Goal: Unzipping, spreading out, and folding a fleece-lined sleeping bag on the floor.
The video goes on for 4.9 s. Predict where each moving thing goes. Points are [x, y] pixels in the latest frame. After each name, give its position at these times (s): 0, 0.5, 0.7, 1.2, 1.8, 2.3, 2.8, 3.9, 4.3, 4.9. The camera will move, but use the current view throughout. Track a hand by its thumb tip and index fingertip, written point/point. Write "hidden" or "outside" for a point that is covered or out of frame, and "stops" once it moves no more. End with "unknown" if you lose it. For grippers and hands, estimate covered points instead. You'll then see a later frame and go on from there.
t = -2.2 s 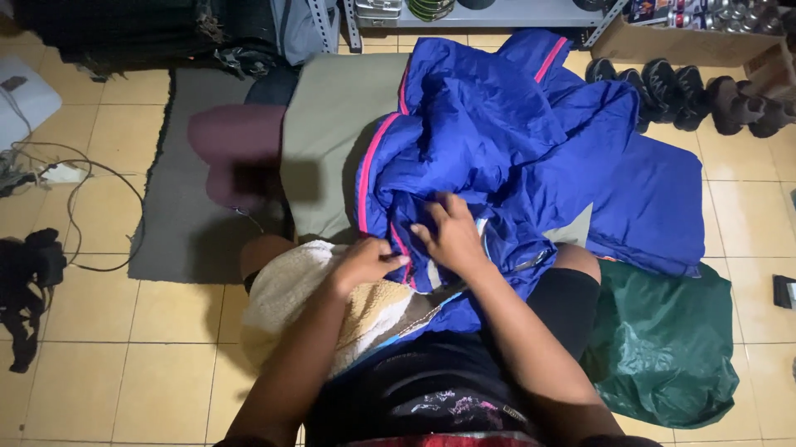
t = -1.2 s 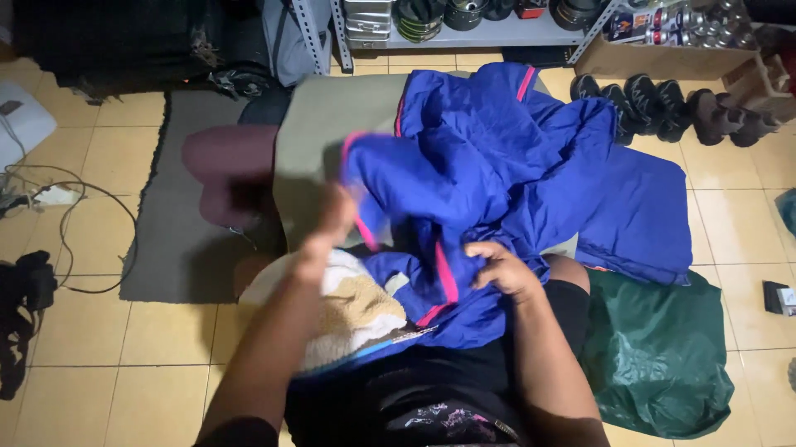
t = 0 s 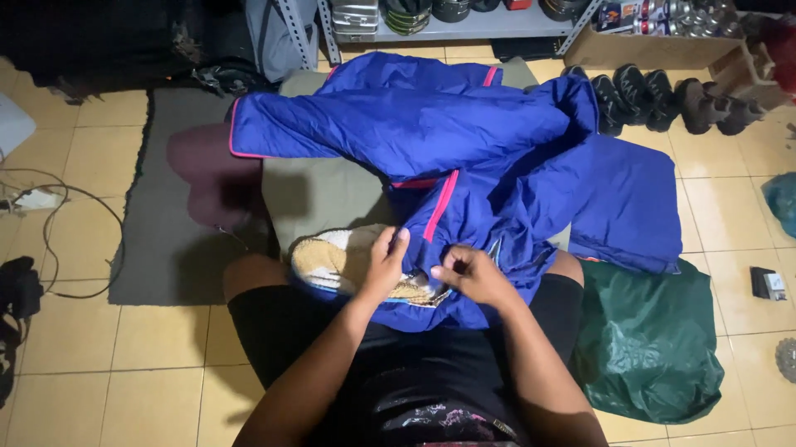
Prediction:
blue fleece-lined sleeping bag with pink zipper: [460, 161] [464, 163] [465, 164] [463, 163] [462, 164] [468, 166] [471, 167] [472, 172] [461, 174] [459, 182]
left hand: [406, 234]/[409, 235] [413, 242]/[409, 235] [451, 289]/[433, 252] [394, 227]/[399, 240] [402, 240]/[402, 221] [438, 271]/[423, 249] [409, 269]/[409, 263] [422, 318]/[414, 314] [382, 215]/[388, 234] [404, 175]/[408, 153]
right hand: [437, 273]/[446, 273] [435, 277]/[443, 254] [439, 264]/[440, 239] [444, 249]/[454, 238] [415, 271]/[417, 261] [429, 254]/[432, 255] [464, 230]/[471, 234] [457, 239]/[461, 242] [420, 269]/[420, 268] [395, 311]/[392, 309]

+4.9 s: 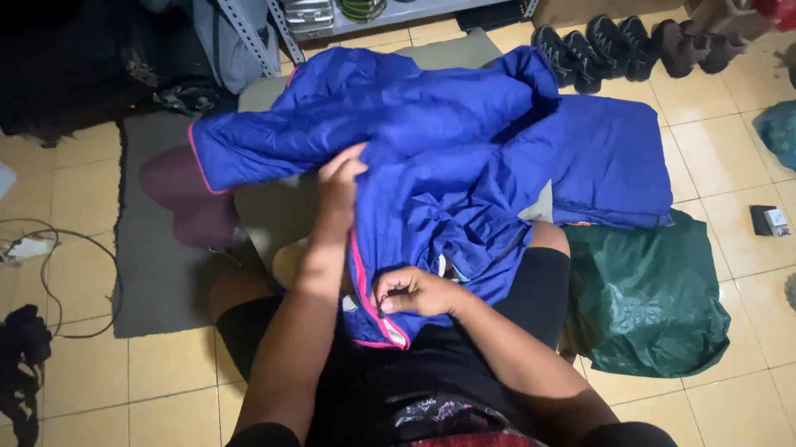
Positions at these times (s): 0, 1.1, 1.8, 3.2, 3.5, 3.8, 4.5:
blue fleece-lined sleeping bag with pink zipper: [429, 168] [430, 162] [435, 164] [444, 170] [469, 157] [472, 168] [440, 182]
left hand: [372, 168]/[374, 145] [373, 278]/[379, 278] [395, 245]/[398, 238] [402, 321]/[397, 318] [370, 303]/[360, 305] [372, 296]/[365, 296] [249, 243]/[251, 241]
right hand: [381, 307]/[378, 305] [441, 218]/[446, 223] [416, 233]/[424, 236] [477, 138]/[469, 140] [596, 125]/[631, 117] [486, 171]/[502, 117] [533, 123]/[537, 123]

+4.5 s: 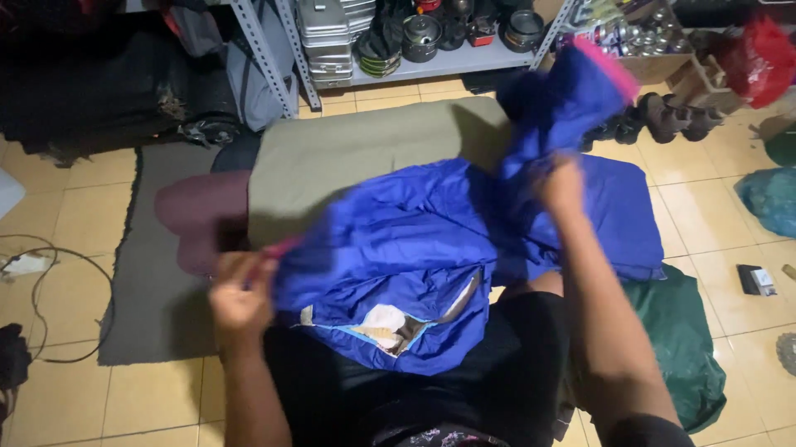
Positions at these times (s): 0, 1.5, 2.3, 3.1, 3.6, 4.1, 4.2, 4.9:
blue fleece-lined sleeping bag with pink zipper: [454, 217] [466, 230] [468, 225] [472, 235] [471, 233] [476, 236] [478, 235] [470, 237]
left hand: [273, 262]/[276, 260] [358, 274]/[357, 277] [348, 265]/[345, 260] [344, 263]/[349, 263] [403, 262]/[404, 255] [353, 253]/[355, 248] [352, 252]/[350, 248] [302, 252]/[307, 244]
right hand: [538, 170]/[541, 170] [410, 268]/[414, 266] [412, 264]/[414, 263] [430, 257]/[430, 256] [413, 269]/[415, 267] [433, 252]/[434, 252] [435, 251]/[436, 251] [386, 319]/[386, 318]

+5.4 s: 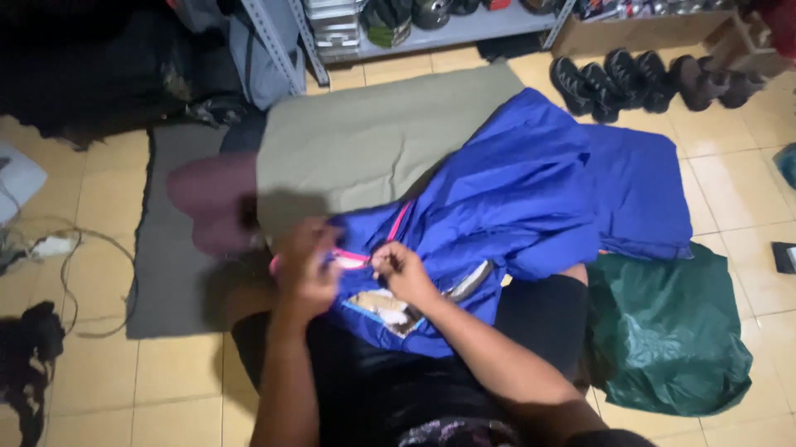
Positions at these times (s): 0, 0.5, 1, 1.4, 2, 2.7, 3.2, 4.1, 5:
blue fleece-lined sleeping bag with pink zipper: [473, 211] [463, 212] [466, 216] [466, 216] [466, 220] [460, 221] [461, 222] [456, 228] [439, 235]
left hand: [339, 256]/[331, 233] [373, 251]/[373, 246] [336, 251]/[334, 236] [408, 244]/[410, 235] [355, 250]/[363, 243] [375, 269]/[377, 249] [350, 249]/[359, 244] [414, 259]/[419, 255] [321, 248]/[322, 221]
right hand: [372, 259]/[372, 259] [397, 241]/[397, 243] [424, 228]/[426, 230] [426, 229]/[426, 233] [460, 210]/[462, 209] [382, 259]/[383, 259] [433, 225]/[434, 227] [448, 224]/[456, 228] [449, 227]/[453, 232]

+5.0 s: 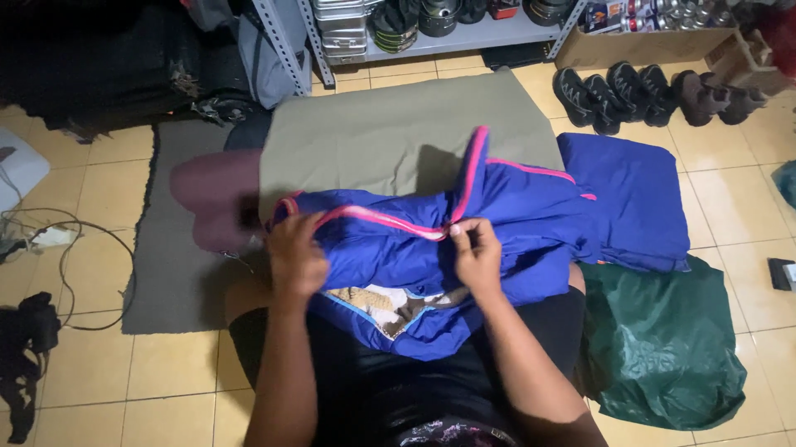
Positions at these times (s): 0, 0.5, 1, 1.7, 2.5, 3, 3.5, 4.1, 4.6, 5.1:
blue fleece-lined sleeping bag with pink zipper: [442, 236] [432, 238] [431, 238] [434, 233] [442, 232] [444, 231] [431, 229] [428, 223] stops
left hand: [325, 246]/[327, 219] [414, 246]/[419, 236] [384, 243]/[391, 214] [385, 240]/[392, 231] [431, 244]/[436, 216] [394, 239]/[401, 234] [315, 235]/[311, 233] [416, 245]/[416, 233] [358, 236]/[352, 235] [422, 250]/[426, 222]
right hand: [451, 228]/[455, 233] [457, 229]/[460, 234] [473, 225]/[477, 229] [465, 227]/[469, 233] [454, 234]/[458, 235] [433, 245]/[437, 248] [435, 242]/[439, 246] [429, 245]/[433, 248] [450, 237]/[454, 241] [437, 243]/[441, 247]

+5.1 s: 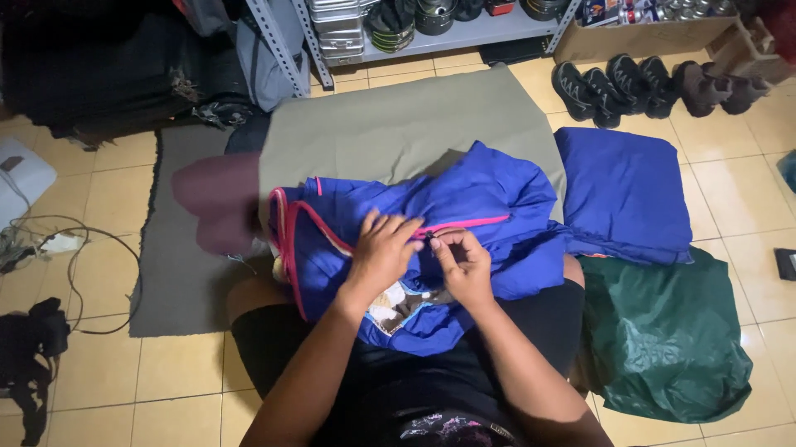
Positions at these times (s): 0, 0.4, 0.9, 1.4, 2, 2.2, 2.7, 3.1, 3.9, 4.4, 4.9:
blue fleece-lined sleeping bag with pink zipper: [423, 223] [427, 228] [425, 231] [418, 230] [419, 227] [418, 224] [410, 203] [412, 203] [410, 191] [415, 197] [418, 206]
left hand: [420, 249]/[423, 221] [403, 249]/[400, 248] [406, 231]/[411, 218] [334, 212]/[329, 187] [417, 297]/[395, 274] [378, 275]/[374, 260] [282, 221]/[270, 214] [387, 249]/[391, 238] [400, 259]/[386, 228] [256, 236]/[252, 221] [351, 254]/[343, 212]
right hand: [434, 242]/[438, 246] [496, 212]/[500, 218] [422, 253]/[430, 256] [526, 215]/[535, 222] [429, 279]/[445, 273] [440, 265]/[441, 262] [529, 202]/[544, 196] [448, 261]/[447, 243] [417, 251]/[427, 222] [598, 209]/[597, 195] [495, 244]/[504, 225]

